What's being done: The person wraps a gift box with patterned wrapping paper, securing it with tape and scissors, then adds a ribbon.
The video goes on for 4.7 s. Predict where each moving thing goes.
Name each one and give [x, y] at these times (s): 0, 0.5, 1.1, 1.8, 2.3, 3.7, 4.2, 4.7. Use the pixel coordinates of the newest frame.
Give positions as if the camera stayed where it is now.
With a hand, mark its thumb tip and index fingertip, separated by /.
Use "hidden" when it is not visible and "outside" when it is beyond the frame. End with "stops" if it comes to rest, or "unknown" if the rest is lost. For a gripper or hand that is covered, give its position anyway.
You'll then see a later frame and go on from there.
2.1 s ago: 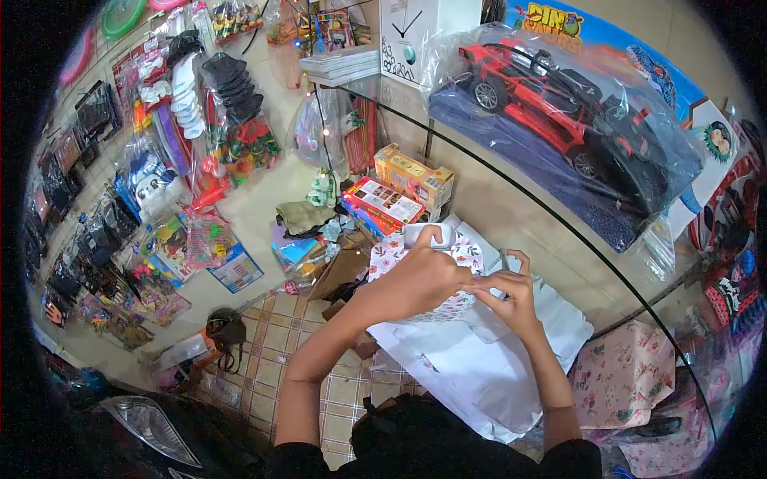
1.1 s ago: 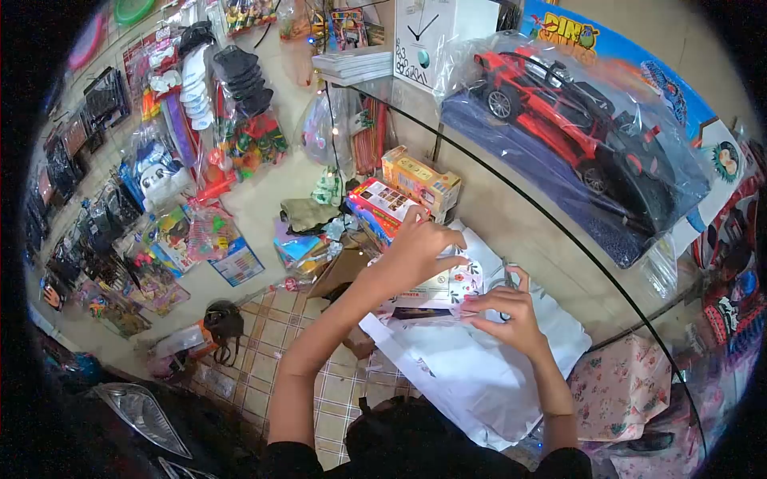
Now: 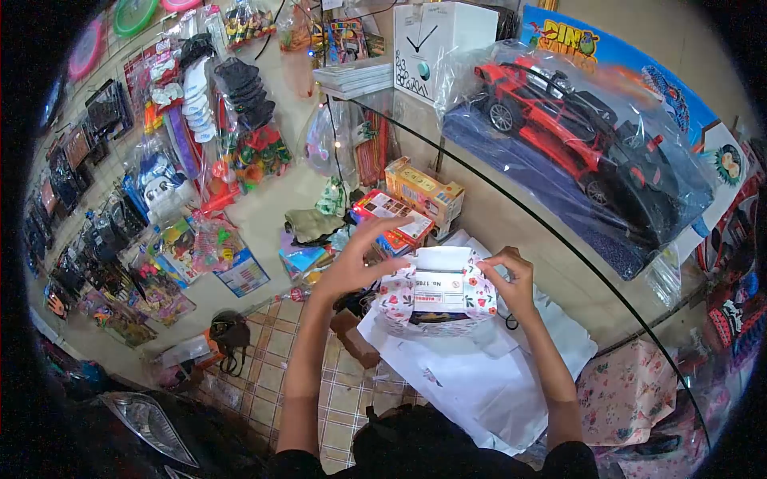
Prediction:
left hand: [407, 265]/[411, 224] [400, 287]/[407, 272] [393, 322]/[404, 292] [407, 320]/[398, 297] [405, 307]/[396, 304] [402, 300]/[409, 278] [406, 316]/[411, 294] [407, 337]/[417, 316]
right hand: [481, 268]/[484, 266] [477, 324]/[466, 269] [471, 326]/[462, 289] [469, 328]/[475, 312] [461, 305]/[465, 293] [461, 296]/[448, 274] [462, 325]/[449, 292] [466, 334]/[454, 320]

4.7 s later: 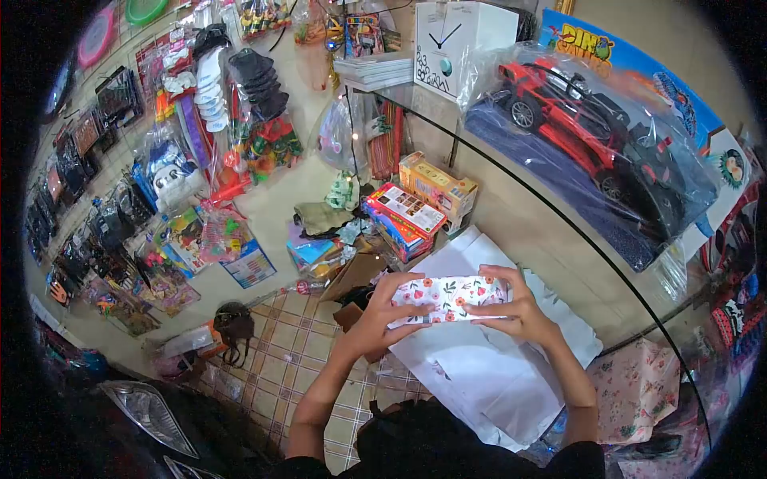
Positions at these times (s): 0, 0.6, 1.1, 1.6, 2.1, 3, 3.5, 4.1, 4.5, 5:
roll of clear tape: hidden [518, 300] [518, 300] [518, 300] [515, 289] [462, 322] [442, 323] [429, 344] [433, 346] [437, 344]
left hand: [421, 328]/[432, 307] [428, 341]/[440, 340] [431, 356]/[437, 340] [442, 360]/[441, 342] [454, 363]/[446, 345] [453, 364]/[428, 334] [433, 363]/[420, 349] [449, 358]/[411, 316] [450, 359]/[435, 320] [462, 369]/[407, 316]
right hand: [480, 326]/[469, 311] [475, 344]/[469, 339] [486, 343]/[488, 334] [509, 313]/[512, 307] [531, 296]/[525, 296] [499, 318]/[480, 314] [475, 323]/[458, 321] [453, 344]/[443, 329] [442, 357]/[434, 358] [445, 355]/[431, 358]

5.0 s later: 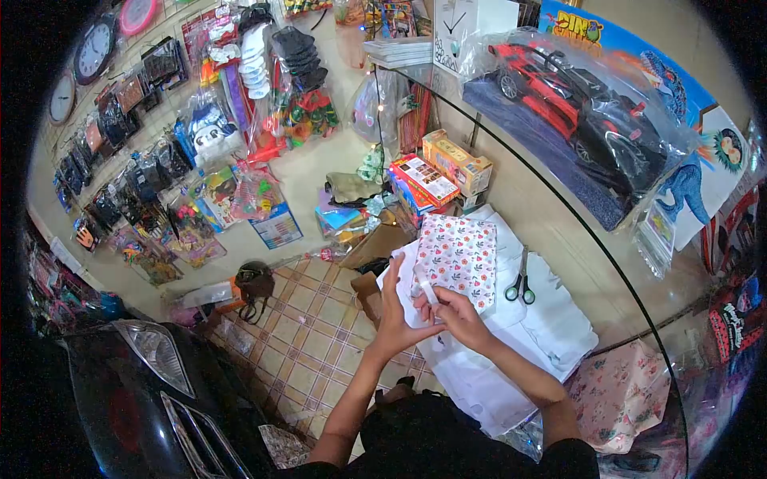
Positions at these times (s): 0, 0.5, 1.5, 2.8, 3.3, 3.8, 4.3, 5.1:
roll of clear tape: [425, 293] [431, 302] [431, 302] [423, 298] [427, 297] [423, 294] [413, 291] [411, 286]
left hand: [446, 323]/[399, 259] [439, 321]/[435, 277] [435, 317]/[433, 286] [436, 325]/[410, 270] [437, 322]/[414, 268] [436, 321]/[410, 271] [429, 315]/[402, 268] [423, 310]/[395, 258]
right hand: [432, 306]/[418, 307] [439, 308]/[428, 314] [438, 305]/[425, 305] [429, 313]/[409, 300] [439, 316]/[416, 290] [432, 307]/[411, 284] [421, 299]/[410, 300] [416, 293]/[408, 294]

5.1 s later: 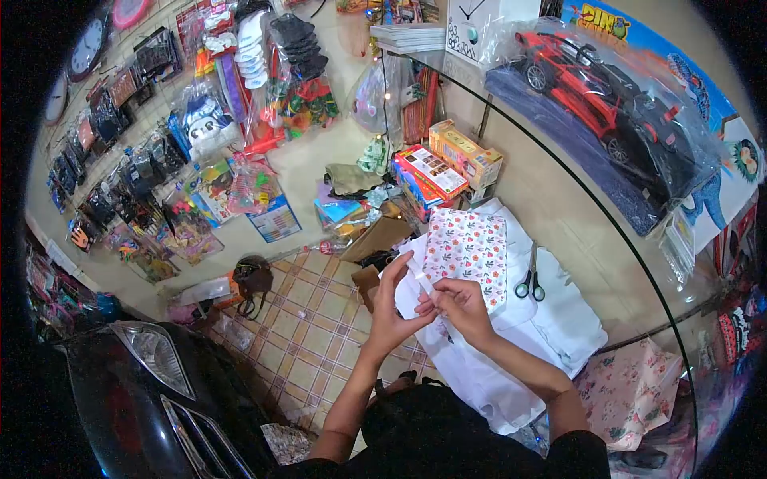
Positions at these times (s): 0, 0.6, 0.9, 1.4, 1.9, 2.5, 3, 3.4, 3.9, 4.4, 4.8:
roll of clear tape: [424, 286] [422, 279] [404, 253] [404, 251] [410, 255] [428, 265] [420, 266] stops
left hand: [437, 311]/[408, 256] [428, 303]/[418, 262] [416, 285]/[380, 229] [411, 278]/[391, 227] [426, 282]/[399, 229] [433, 291]/[426, 246] [431, 291]/[413, 244] [424, 287]/[408, 244] [434, 290]/[419, 249] [430, 292]/[414, 247] [425, 289]/[409, 245]
right hand: [431, 294]/[422, 295] [426, 276]/[412, 274] [409, 263]/[392, 253] [408, 253]/[395, 257] [420, 273]/[407, 268] [434, 273]/[425, 276] [427, 276]/[406, 262] [424, 278]/[404, 272] [433, 282]/[421, 286] [432, 271]/[410, 276] [430, 274]/[411, 280]

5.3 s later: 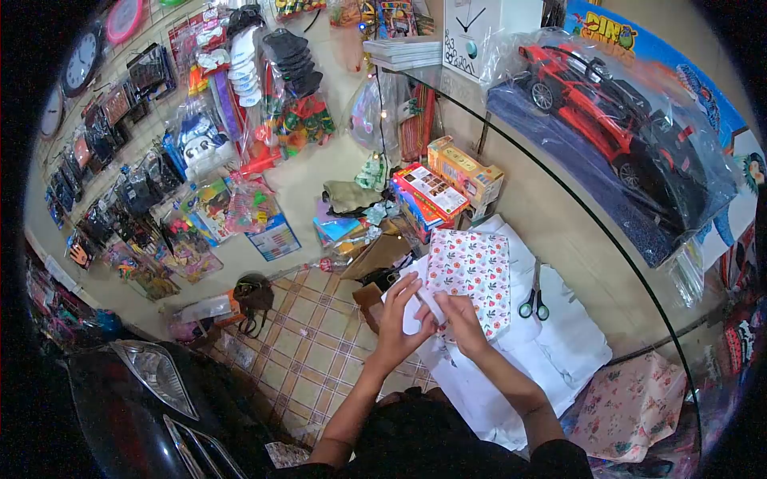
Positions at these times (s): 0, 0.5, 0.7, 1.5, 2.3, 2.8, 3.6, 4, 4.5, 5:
roll of clear tape: [428, 301] [426, 299] [426, 297] [427, 306] [437, 302] [448, 301] [437, 308] [484, 285] [499, 296] [482, 295]
left hand: [434, 321]/[419, 280] [435, 323]/[416, 278] [436, 321]/[419, 277] [432, 336]/[427, 280] [439, 302]/[437, 290] [456, 299]/[453, 280] [415, 275]/[419, 269] [430, 282]/[438, 276] [438, 289]/[443, 286] [435, 291]/[447, 285]
right hand: [436, 296]/[416, 311] [431, 308]/[421, 318] [429, 311]/[423, 315] [442, 300]/[441, 291] [456, 280]/[460, 275] [461, 277]/[464, 274] [433, 303]/[435, 315] [464, 287]/[475, 293] [488, 299]/[489, 300] [503, 294]/[512, 286]

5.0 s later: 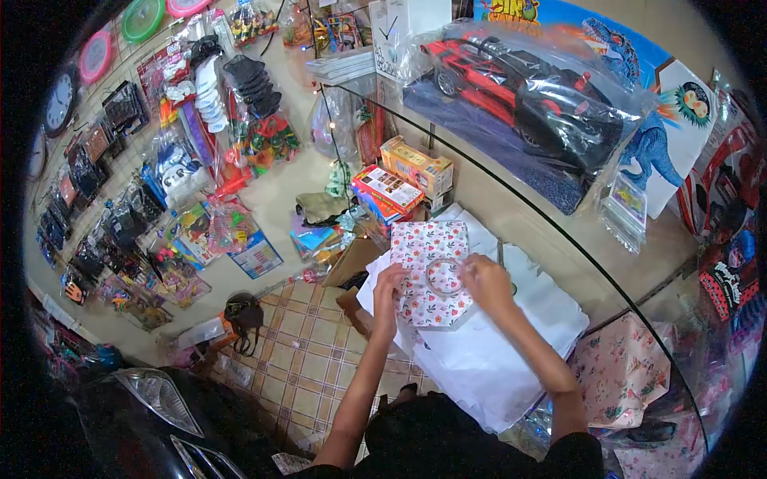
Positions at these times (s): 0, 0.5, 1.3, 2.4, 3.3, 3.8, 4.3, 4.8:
roll of clear tape: [445, 277] [445, 277] [445, 277] [445, 277] [492, 269] [490, 271] stops
scissors with black and green handles: [502, 266] [497, 267] [461, 253] [439, 252] [521, 269] [509, 283] stops
strip of clear tape: hidden hidden hidden hidden [425, 269] [420, 297] [422, 304] hidden
left hand: [393, 277]/[405, 272] [386, 273]/[405, 269] [382, 255]/[399, 259] [395, 242]/[406, 251] [434, 278]/[429, 261] [423, 303]/[416, 282] [414, 323]/[405, 301] [398, 331]/[398, 314]
right hand: [460, 274]/[469, 265] [493, 287]/[508, 266] [470, 272]/[466, 260] [465, 259]/[445, 240] [527, 292]/[536, 271] [465, 280]/[467, 274] [433, 304]/[433, 302] [452, 324]/[439, 293]

